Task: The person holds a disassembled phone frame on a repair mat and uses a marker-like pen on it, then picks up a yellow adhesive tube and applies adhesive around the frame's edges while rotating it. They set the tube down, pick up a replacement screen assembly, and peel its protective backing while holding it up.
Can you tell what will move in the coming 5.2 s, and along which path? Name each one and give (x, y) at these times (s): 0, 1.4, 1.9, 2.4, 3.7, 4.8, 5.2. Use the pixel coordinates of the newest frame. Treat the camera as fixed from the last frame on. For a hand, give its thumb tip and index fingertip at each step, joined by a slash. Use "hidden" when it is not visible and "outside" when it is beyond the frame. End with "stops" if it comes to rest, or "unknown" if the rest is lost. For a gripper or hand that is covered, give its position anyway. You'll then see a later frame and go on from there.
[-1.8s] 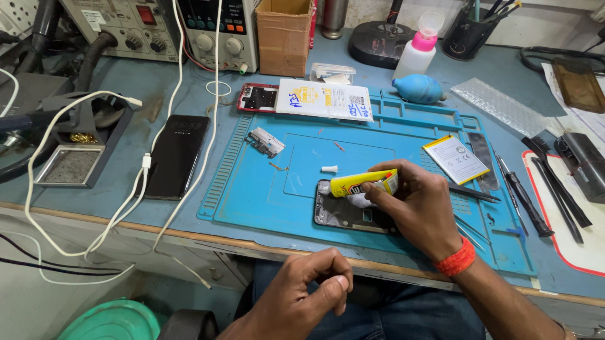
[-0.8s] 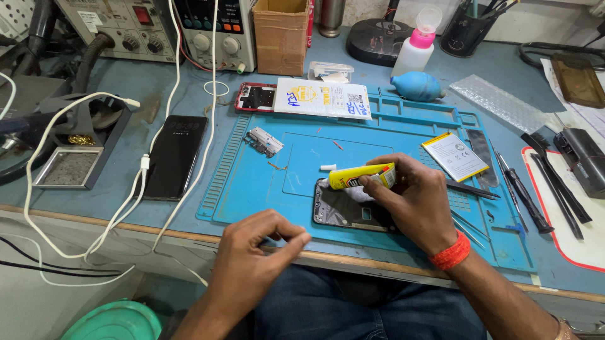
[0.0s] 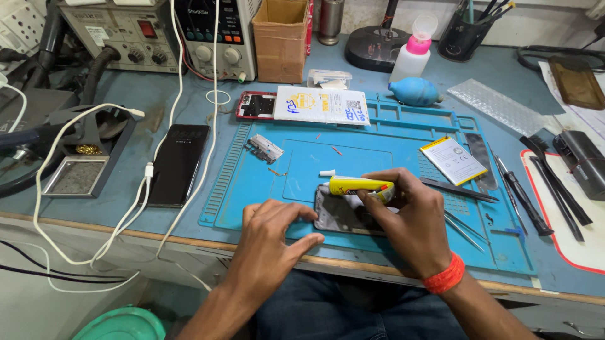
yellow adhesive tube: (360, 187) (363, 202) (366, 200) (366, 200) (372, 201) (382, 202) (386, 202)
left hand: (320, 240)/(312, 220) (325, 245)/(326, 235) (325, 245)/(326, 234) (325, 244)/(326, 234) (323, 245)/(324, 233) (322, 245)/(320, 234) (321, 245)/(320, 236)
right hand: (361, 193)/(370, 178) (366, 210)/(375, 197) (368, 208)/(377, 195) (370, 210)/(378, 195) (376, 209)/(385, 195) (384, 210)/(394, 198) (387, 209)/(398, 199)

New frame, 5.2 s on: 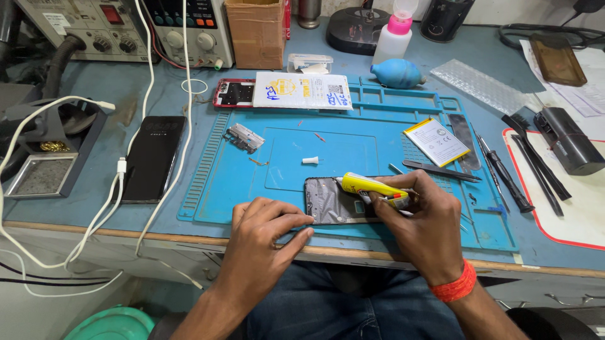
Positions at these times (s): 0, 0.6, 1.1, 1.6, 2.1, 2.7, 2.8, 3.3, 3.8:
yellow adhesive tube: (372, 187) (378, 187) (381, 187) (385, 188) (389, 188) (394, 188) (394, 188) stops
left hand: (310, 234)/(308, 225) (308, 233)/(307, 224) (308, 234)/(305, 224) (307, 234)/(305, 224) (305, 234)/(304, 224) (292, 219)/(293, 213) (291, 218)/(292, 212) (293, 222)/(292, 215) (308, 237)/(291, 165)
right hand: (374, 194)/(384, 184) (378, 194)/(388, 183) (382, 194)/(391, 183) (386, 195)/(396, 184) (389, 194)/(398, 183) (392, 195)/(401, 183) (393, 194)/(402, 182) (397, 194)/(407, 182) (397, 193)/(408, 182)

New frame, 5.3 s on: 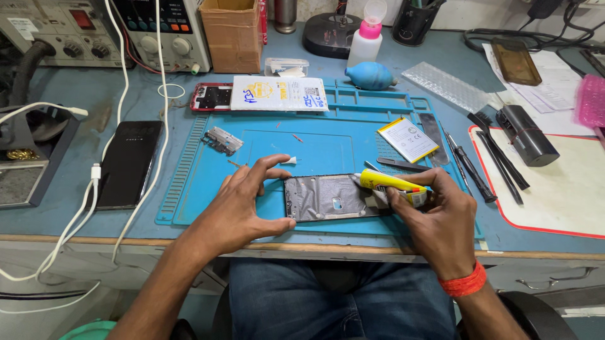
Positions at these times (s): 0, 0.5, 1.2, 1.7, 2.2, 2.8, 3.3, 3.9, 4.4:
yellow adhesive tube: (390, 183) (392, 184) (396, 181) (394, 181) (400, 181) (403, 180) (408, 179) (414, 177) (414, 177)
right hand: (390, 190)/(402, 181) (391, 189)/(403, 180) (396, 186)/(408, 177) (393, 187)/(405, 178) (398, 186)/(410, 176) (401, 184)/(412, 175) (406, 183)/(419, 175) (413, 181)/(427, 175) (413, 181)/(428, 173)

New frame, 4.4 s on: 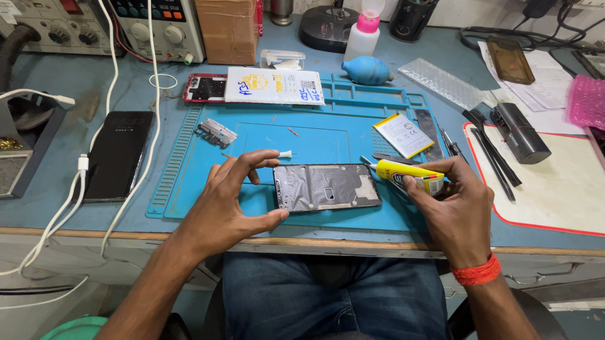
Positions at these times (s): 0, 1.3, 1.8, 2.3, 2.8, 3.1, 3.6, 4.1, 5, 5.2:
yellow adhesive tube: (408, 174) (386, 166) (387, 166) (389, 169) (390, 172) (392, 173) (391, 175) (393, 178) (395, 184) (396, 186)
black phone frame: (326, 188) (306, 179) stops
left hand: (285, 219)/(276, 155) (271, 206)/(241, 138) (271, 206)/(241, 139) (271, 206)/(241, 138) (270, 206)/(239, 138) stops
right hand: (407, 178)/(422, 169) (384, 166)/(395, 155) (385, 166)/(396, 155) (387, 168)/(397, 158) (388, 171)/(396, 161) (389, 173)/(397, 163) (389, 174)/(396, 164) (391, 177)/(398, 165) (394, 184)/(401, 173) (394, 185)/(401, 174)

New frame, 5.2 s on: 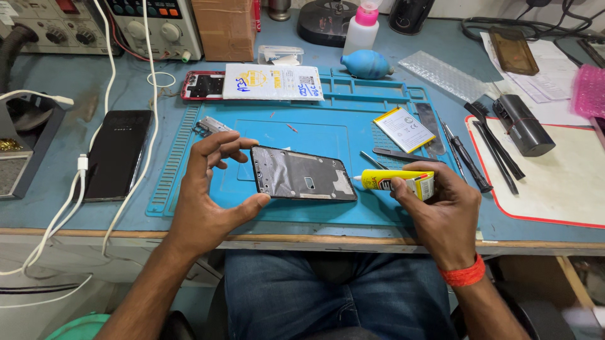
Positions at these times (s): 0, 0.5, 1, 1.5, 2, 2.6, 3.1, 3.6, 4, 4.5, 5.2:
yellow adhesive tube: (397, 181) (398, 185) (398, 183) (399, 186) (401, 190) (403, 194) stops
left hand: (267, 203)/(235, 137) (265, 203)/(232, 137) (265, 203)/(232, 136) (265, 203)/(233, 137) (265, 202)/(231, 136) (264, 203)/(230, 136) (263, 205)/(225, 141) (264, 210)/(225, 147) (264, 212)/(226, 148) stops
right hand: (396, 180)/(402, 169) (398, 184)/(405, 172) (396, 184)/(403, 171) (398, 186)/(405, 173) (400, 189)/(407, 175) (402, 194)/(409, 180) stops

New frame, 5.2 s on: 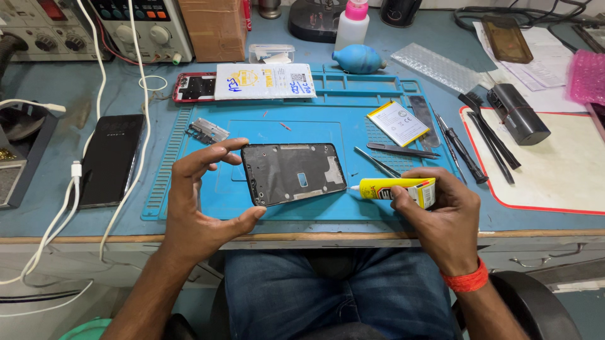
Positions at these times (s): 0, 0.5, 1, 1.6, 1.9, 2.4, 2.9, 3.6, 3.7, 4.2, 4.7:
yellow adhesive tube: (397, 189) (391, 191) (334, 191) (332, 189) (332, 189) (330, 191) (330, 194) (331, 198) (332, 198) (333, 199) (340, 199)
left hand: (264, 214)/(223, 152) (267, 216)/(220, 152) (273, 222)/(224, 160) (275, 223)/(228, 159) (274, 224)/(227, 159) stops
right hand: (396, 189)/(402, 176) (391, 191)/(396, 176) (340, 191)/(342, 171) (336, 189)/(338, 169) (338, 190)/(338, 170) (336, 189)/(337, 170) (335, 194)/(336, 174) (337, 196)/(338, 176) (336, 196)/(339, 176) (337, 199)/(339, 178) (342, 199)/(345, 179)

